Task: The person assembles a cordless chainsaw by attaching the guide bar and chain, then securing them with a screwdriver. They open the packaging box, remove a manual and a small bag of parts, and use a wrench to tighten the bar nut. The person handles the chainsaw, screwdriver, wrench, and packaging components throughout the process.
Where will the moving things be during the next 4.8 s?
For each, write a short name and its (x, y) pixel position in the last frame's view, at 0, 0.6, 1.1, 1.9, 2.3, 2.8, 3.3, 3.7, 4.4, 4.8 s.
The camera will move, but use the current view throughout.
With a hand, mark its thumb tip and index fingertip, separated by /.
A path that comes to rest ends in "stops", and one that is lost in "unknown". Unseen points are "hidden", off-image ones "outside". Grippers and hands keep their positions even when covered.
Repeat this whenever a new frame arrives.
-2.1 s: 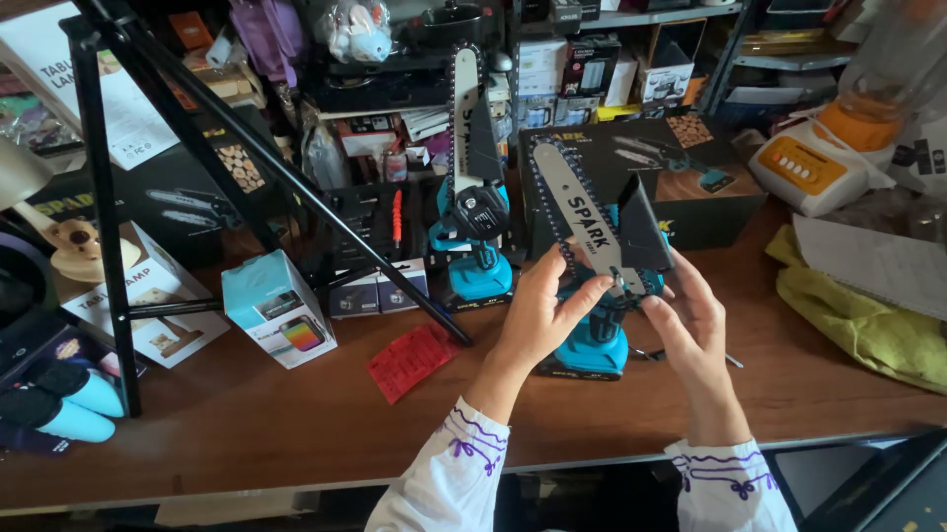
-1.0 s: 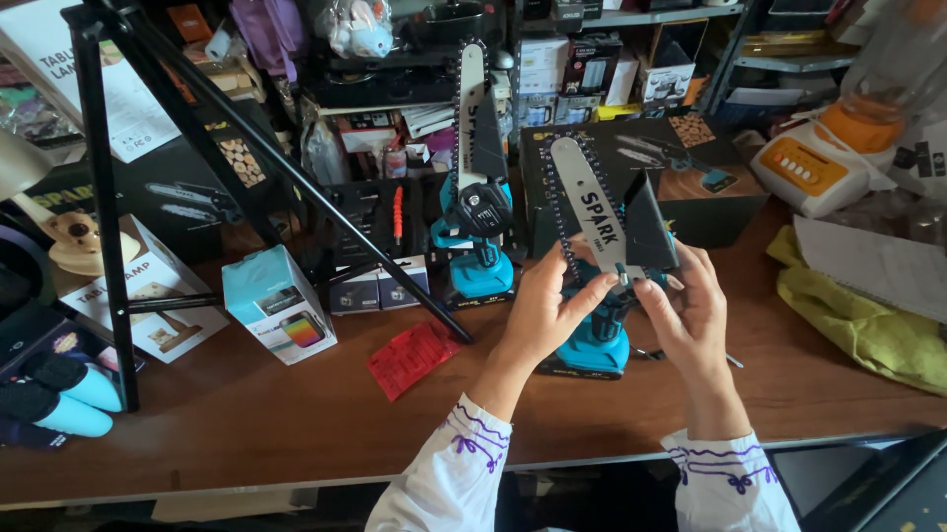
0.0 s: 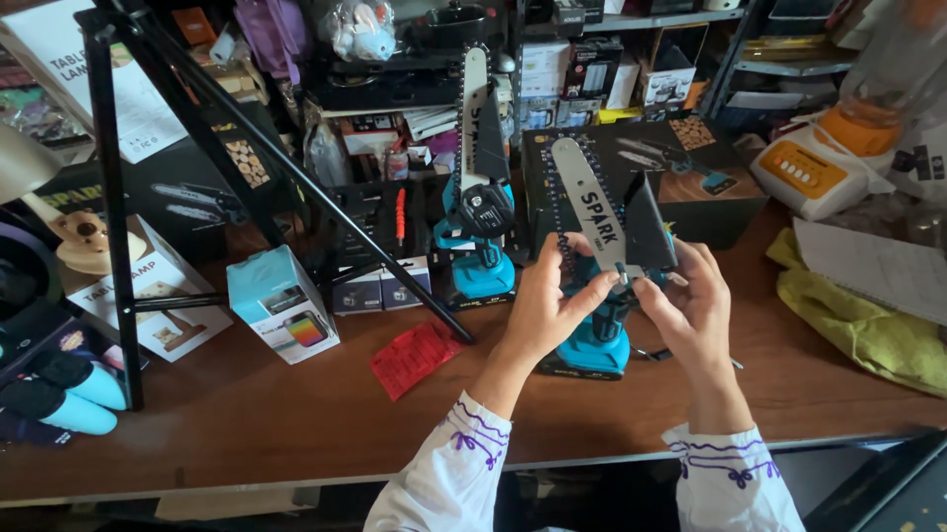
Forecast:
teal cordless mini chainsaw: (607, 273) (615, 272) (619, 275) (618, 283) (612, 281) (626, 284) (639, 286) (632, 286) stops
left hand: (617, 274)/(589, 246) (629, 281)/(591, 240) (628, 281)/(587, 245) (643, 292)/(589, 274) (648, 293)/(592, 272) (650, 294)/(598, 275) (661, 297)/(608, 266) (666, 292)/(612, 262) (665, 286)/(615, 260) (666, 285)/(619, 257)
right hand: (638, 281)/(658, 241) (635, 288)/(646, 288) (641, 283)/(644, 291) (666, 338)/(676, 332) (669, 335)/(680, 330) (682, 340)/(699, 316) (647, 319)/(646, 306) (638, 320)/(657, 312) (640, 308)/(648, 314) (645, 305)/(648, 308)

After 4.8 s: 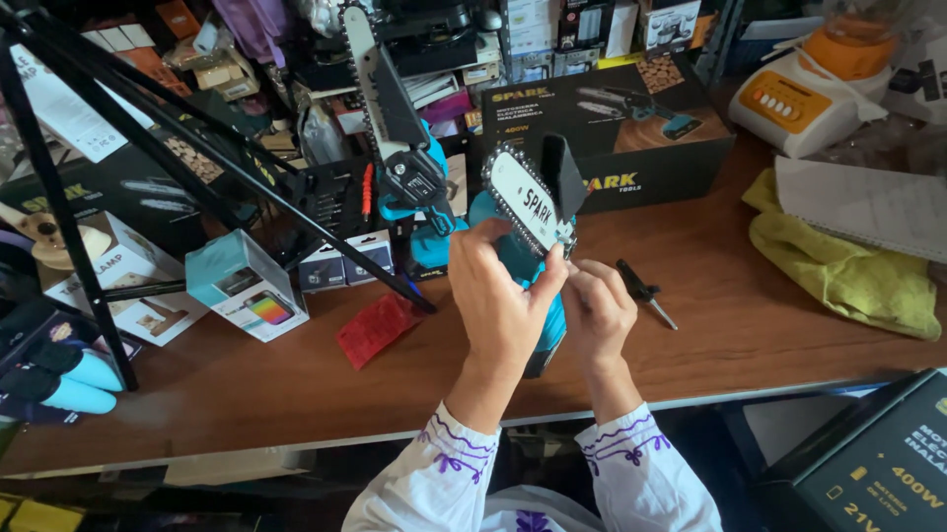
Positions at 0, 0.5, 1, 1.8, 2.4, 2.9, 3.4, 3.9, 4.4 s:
right hand: (565, 266)/(566, 270) (561, 275)/(569, 267) (574, 262)/(574, 254) (582, 233)/(585, 234) (577, 228)/(582, 222) (577, 237)/(583, 228) (580, 253)/(581, 240) (593, 262)/(599, 249) (596, 276)/(601, 263)

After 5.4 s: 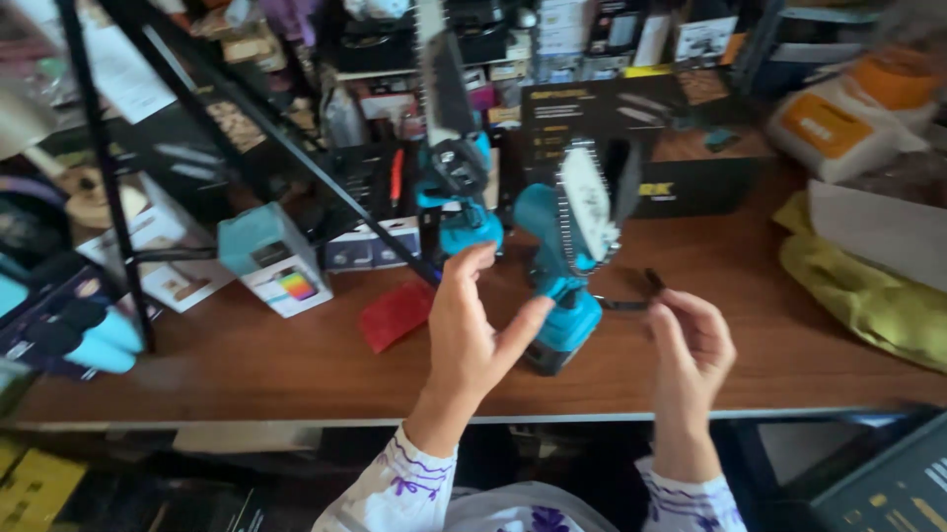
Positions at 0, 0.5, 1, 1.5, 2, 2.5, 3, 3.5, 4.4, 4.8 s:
teal cordless mini chainsaw: (574, 251) (574, 251) (574, 251) (564, 251) (564, 248) (552, 248) (543, 246) (538, 242) (525, 242) (525, 242)
black plastic side cover: (536, 270) (536, 270) (536, 270) hidden hidden hidden hidden hidden hidden (599, 269)
left hand: (550, 298)/(492, 244) (496, 342)/(488, 336) (521, 348)/(493, 305) (552, 309)/(520, 273) (548, 311)/(522, 286) (528, 300)/(509, 280) (520, 296)/(501, 273) (511, 284)/(497, 264) (478, 299)/(464, 275) (476, 302)/(469, 283)
right hand: (654, 306)/(666, 293) (669, 343)/(668, 336) (627, 328)/(636, 307) (667, 315)/(681, 293) (683, 319)/(683, 299) (620, 318)/(608, 298) (643, 314)/(640, 299) (644, 312)/(641, 297) (568, 278)/(586, 263) (571, 278)/(608, 263)

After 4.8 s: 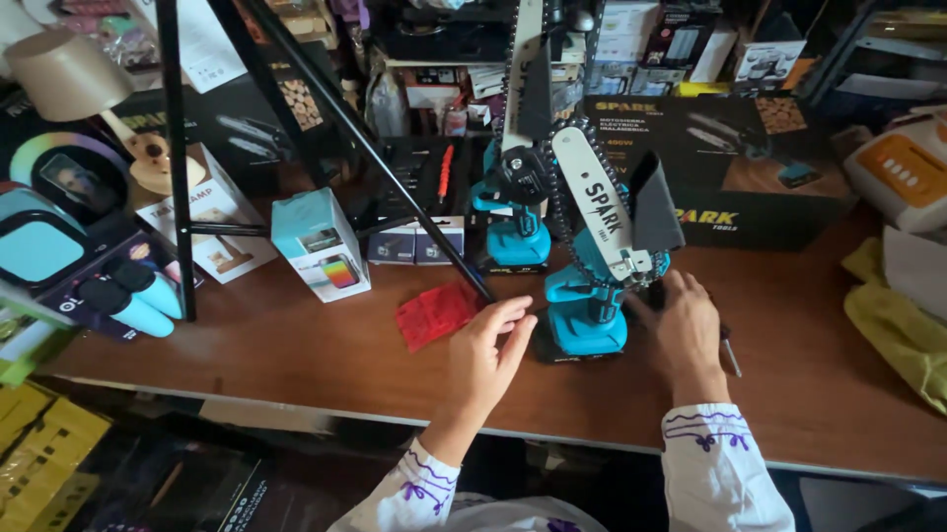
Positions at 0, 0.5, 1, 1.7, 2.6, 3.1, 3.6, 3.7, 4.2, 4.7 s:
black plastic side cover: (654, 296) (653, 303) (677, 343) (632, 348) (594, 360) (606, 347) (614, 319) (616, 316) (621, 304) (630, 293)
left hand: (533, 320)/(528, 299) (564, 328)/(560, 314) (564, 305)/(567, 281) (577, 306)/(587, 277) (569, 371)/(569, 330) (549, 307)/(559, 275) (564, 305)/(595, 276) (561, 309)/(598, 276) (592, 321)/(599, 275) (596, 306)/(592, 268)
right hand: (620, 300)/(660, 289) (638, 313)/(665, 275) (632, 355)/(734, 313) (616, 355)/(676, 332) (581, 390)/(651, 319) (638, 368)/(624, 348) (644, 343)/(636, 322) (647, 339)/(640, 315) (647, 322)/(664, 288) (649, 310)/(697, 279)

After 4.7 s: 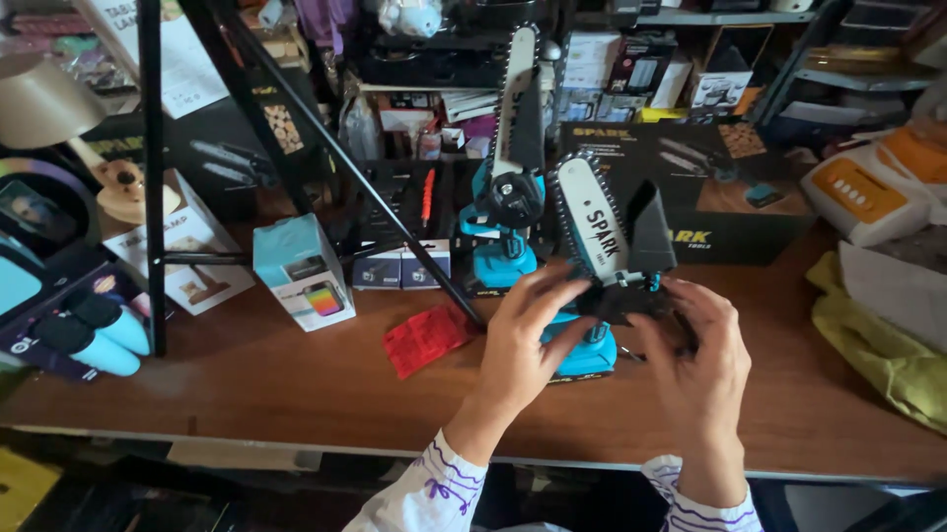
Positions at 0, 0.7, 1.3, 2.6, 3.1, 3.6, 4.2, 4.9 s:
left hand: (590, 316)/(586, 279) (597, 315)/(579, 279) (595, 315)/(575, 275) (600, 310)/(577, 265) (607, 309)/(586, 266) stops
right hand: (638, 318)/(682, 287) (639, 315)/(678, 285) (638, 313)/(674, 285) (647, 300)/(686, 260) (655, 302)/(667, 288) (650, 296)/(664, 279) (651, 291)/(670, 274) (603, 315)/(668, 276)

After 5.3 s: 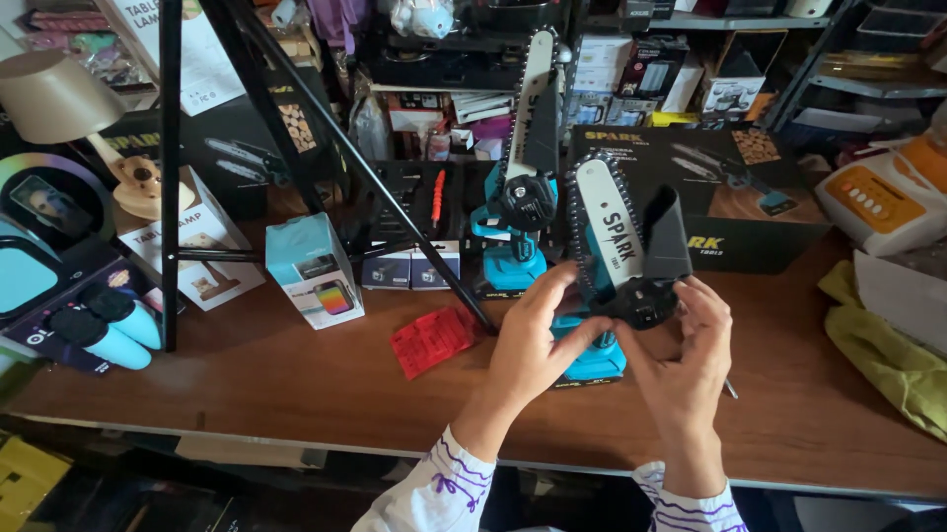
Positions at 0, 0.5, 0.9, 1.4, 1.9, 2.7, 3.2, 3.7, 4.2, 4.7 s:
teal cordless mini chainsaw: (613, 278) (613, 278) (611, 277) (610, 285) (610, 281) (616, 284) (616, 284) (633, 280) stops
black plastic side cover: (642, 301) (643, 302) (642, 302) (639, 306) (640, 303) (649, 304) (651, 303) (667, 299) (661, 298) (655, 299)
small metal nut: hidden hidden hidden hidden hidden hidden hidden hidden (726, 288) (669, 294)
left hand: (614, 320)/(588, 269) (610, 317)/(586, 264) (615, 317)/(585, 258) (615, 319)/(589, 259) (612, 318)/(593, 259) (626, 320)/(603, 256) (636, 318)/(595, 247) (658, 313)/(607, 243) (654, 320)/(579, 230) (657, 322)/(578, 230)
right hand: (619, 320)/(686, 290) (623, 328)/(688, 290) (615, 328)/(686, 295) (610, 329)/(678, 300) (626, 322)/(677, 297) (626, 321)/(691, 293) (697, 319)/(721, 266) (635, 277)/(647, 252) (726, 298)/(741, 286) (666, 297)/(681, 296)

